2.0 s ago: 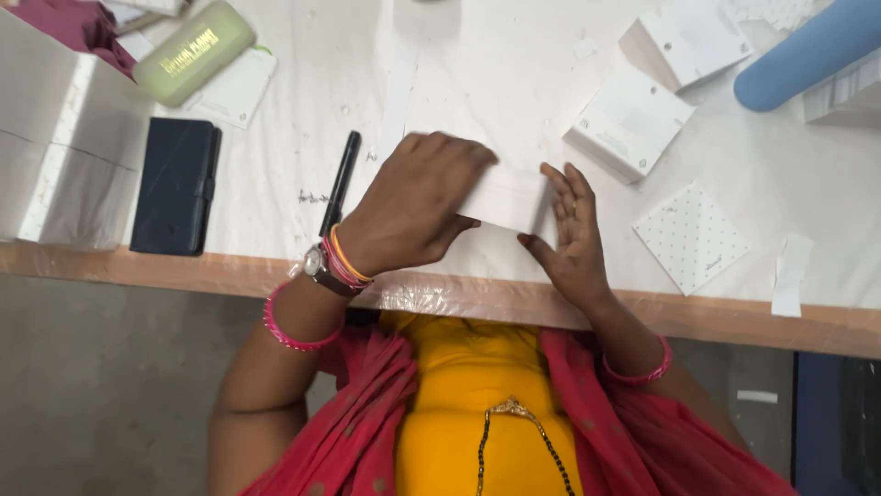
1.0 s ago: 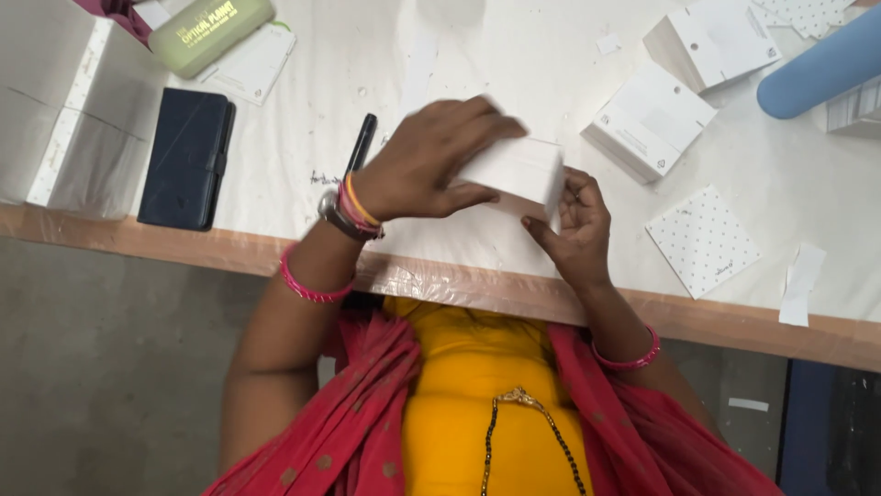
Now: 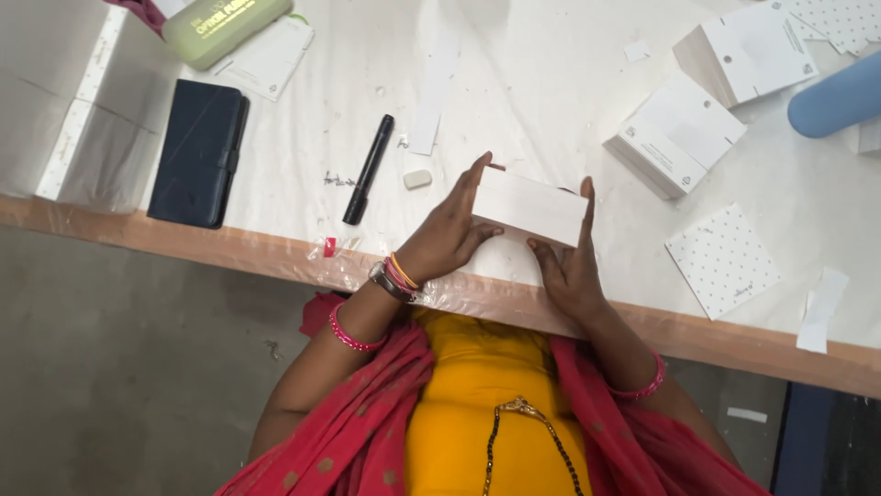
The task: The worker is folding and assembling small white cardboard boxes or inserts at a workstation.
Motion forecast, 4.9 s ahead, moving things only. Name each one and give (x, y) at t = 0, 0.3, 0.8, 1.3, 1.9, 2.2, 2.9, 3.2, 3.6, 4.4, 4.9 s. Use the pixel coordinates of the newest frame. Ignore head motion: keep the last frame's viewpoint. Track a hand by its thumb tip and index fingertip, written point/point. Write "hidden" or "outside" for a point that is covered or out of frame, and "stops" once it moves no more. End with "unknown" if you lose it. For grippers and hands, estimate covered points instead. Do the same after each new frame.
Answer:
thick stack of white dotted cards: (530, 208) (533, 209) (528, 218) (518, 225) (514, 231) (527, 235) (521, 290) (517, 298) (515, 314) (569, 304) (549, 277)
green rubber band: (299, 19) (299, 19) (299, 19) (342, 36) (397, 57) (426, 68) (527, 239) (522, 242) (517, 246) (589, 308) (551, 307)
left hand: (501, 232)/(485, 154) (499, 232)/(482, 148) (429, 170)/(435, 124) (292, 31)/(297, 34) (279, 6)/(276, 5) (402, 81)/(402, 84) (510, 250)/(513, 247) (516, 271)/(523, 264) (500, 227)/(501, 232) (474, 358)/(534, 326) (455, 276)/(445, 254)
right hand: (535, 241)/(590, 184) (536, 243)/(595, 183) (528, 251)/(564, 195) (520, 257)/(556, 210) (514, 260)/(537, 222) (538, 272)/(550, 234) (545, 318)/(543, 263) (542, 326)/(541, 273) (544, 341)/(536, 282) (595, 323)/(584, 275) (567, 311)/(587, 253)

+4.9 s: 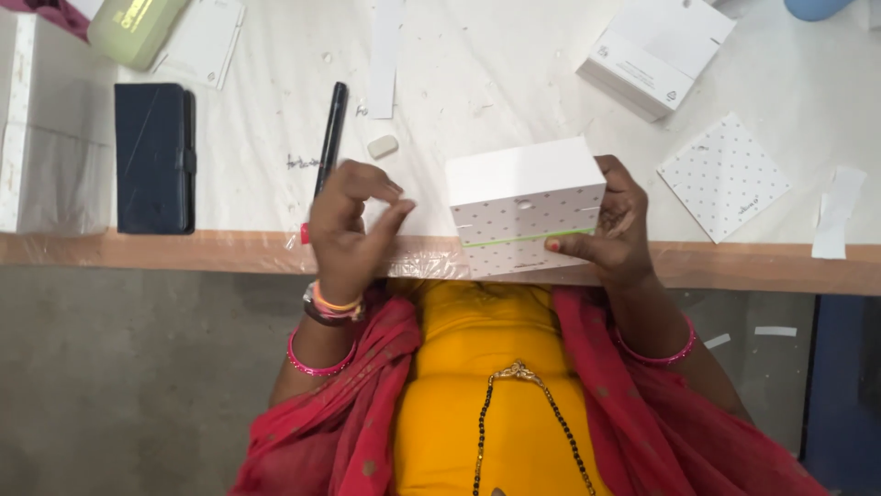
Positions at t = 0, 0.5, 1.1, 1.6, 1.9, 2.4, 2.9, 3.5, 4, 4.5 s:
thick stack of white dotted cards: (526, 207) (519, 167) outside hidden hidden hidden hidden hidden hidden hidden
green rubber band: (527, 237) (517, 196) outside hidden hidden hidden hidden hidden hidden hidden
white polka-dot card: (724, 178) (724, 178) (724, 178) (724, 178) (724, 178) (724, 178) (724, 178) (719, 151) (732, 166) hidden
left hand: (421, 219)/(404, 195) (471, 200)/(471, 132) (466, 216)/(458, 172) (445, 236)/(436, 220) (247, 312)/(235, 318) (223, 415)/(218, 408) unknown
right hand: (548, 240)/(565, 175) (528, 213)/(548, 150) outside outside (376, 344)/(316, 263) (530, 383)/(519, 368) (379, 327)/(348, 289) (692, 205)/(790, 124) (749, 174)/(778, 152) outside

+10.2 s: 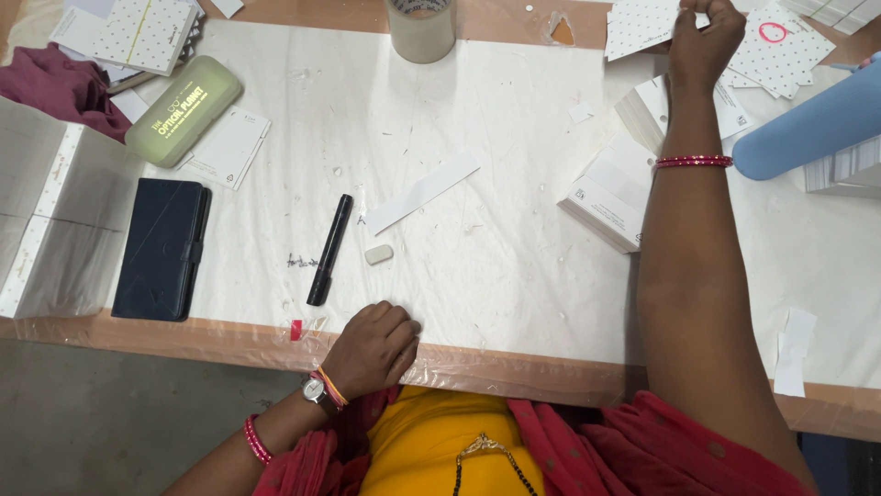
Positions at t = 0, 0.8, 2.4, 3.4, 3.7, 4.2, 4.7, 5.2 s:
white polka-dot card: (643, 26) (642, 25) (643, 22) (453, 254) (455, 268) (433, 341) (433, 324) (441, 317)
loose stack of white printed cards: hidden hidden hidden hidden (584, 36) (601, 60) (590, 52) (598, 50)
left hand: (414, 342)/(415, 331) (414, 342)/(415, 330) (414, 341)/(415, 329) (460, 289)/(420, 227) (421, 279)/(437, 256) (400, 340)/(399, 309) (402, 323)/(399, 293) (414, 317)/(412, 286)
right hand: (684, 7)/(681, 6) (685, 6)/(685, 7) (688, 2)/(685, 8) (483, 232)/(471, 217) (519, 174)/(520, 147) (617, 73)/(626, 44) (611, 45)/(645, 32) (590, 56)/(626, 47)

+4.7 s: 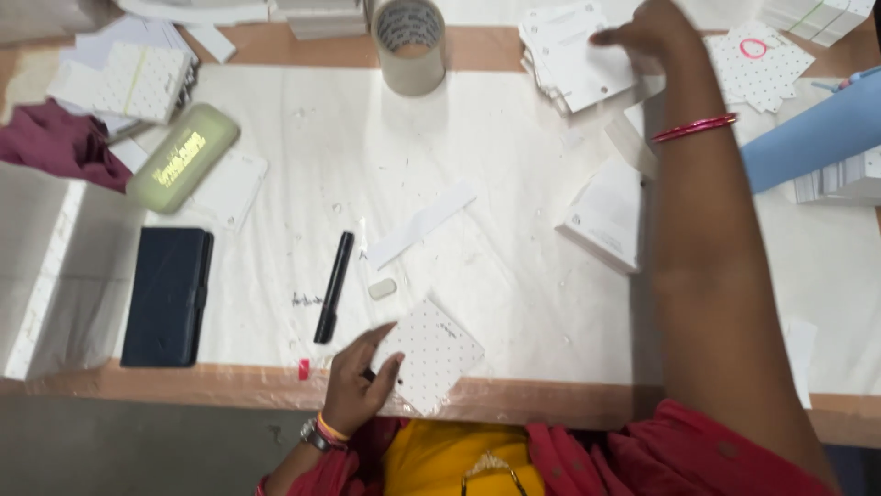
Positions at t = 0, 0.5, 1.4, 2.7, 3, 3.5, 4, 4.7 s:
white polka-dot card: (431, 353) (439, 344) (419, 328) (434, 277) (449, 312) hidden hidden hidden
loose stack of white printed cards: (575, 55) (584, 52) (458, 244) (455, 268) (471, 299) (498, 397) (501, 409) (573, 428)
left hand: (400, 354)/(395, 324) (412, 347)/(407, 315) (382, 338)/(374, 323) (402, 268)/(383, 231) (418, 310)/(408, 280) (448, 413)/(454, 402) (449, 423)/(467, 394) (520, 412)/(528, 398)
right hand: (596, 47)/(630, 30) (576, 59)/(612, 45) (486, 261)/(495, 240) (458, 241)/(462, 196) (493, 280)/(499, 245) (528, 390)/(548, 379) (603, 416)/(536, 341) (688, 474)/(625, 361)

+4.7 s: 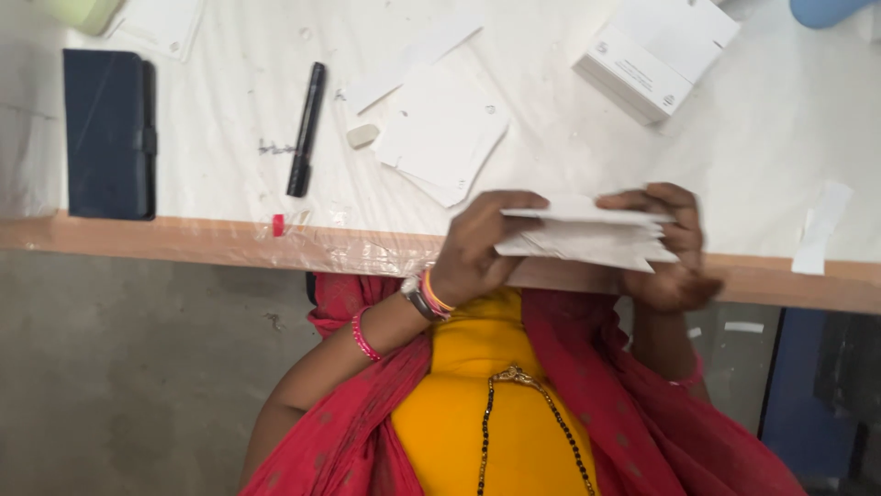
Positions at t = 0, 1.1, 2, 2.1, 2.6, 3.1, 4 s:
loose stack of white printed cards: (584, 234) (543, 183) (544, 192) (552, 203) (554, 204) (541, 219) (493, 197)
small pile of white cards: (440, 131) (440, 131) (440, 131) (440, 131) (440, 131) (435, 112) (450, 120)
left hand: (523, 243)/(533, 221) (520, 213)/(487, 139) (515, 233)/(487, 152) (515, 232)/(492, 154) (494, 239)/(490, 166) (453, 148)/(382, 57) (452, 148)/(391, 78)
right hand: (702, 284)/(643, 185) (597, 171)/(569, 144) (547, 209)/(582, 153) (548, 208)/(583, 155) (553, 211)/(571, 190) (547, 222)/(563, 203) (500, 207)/(508, 175)

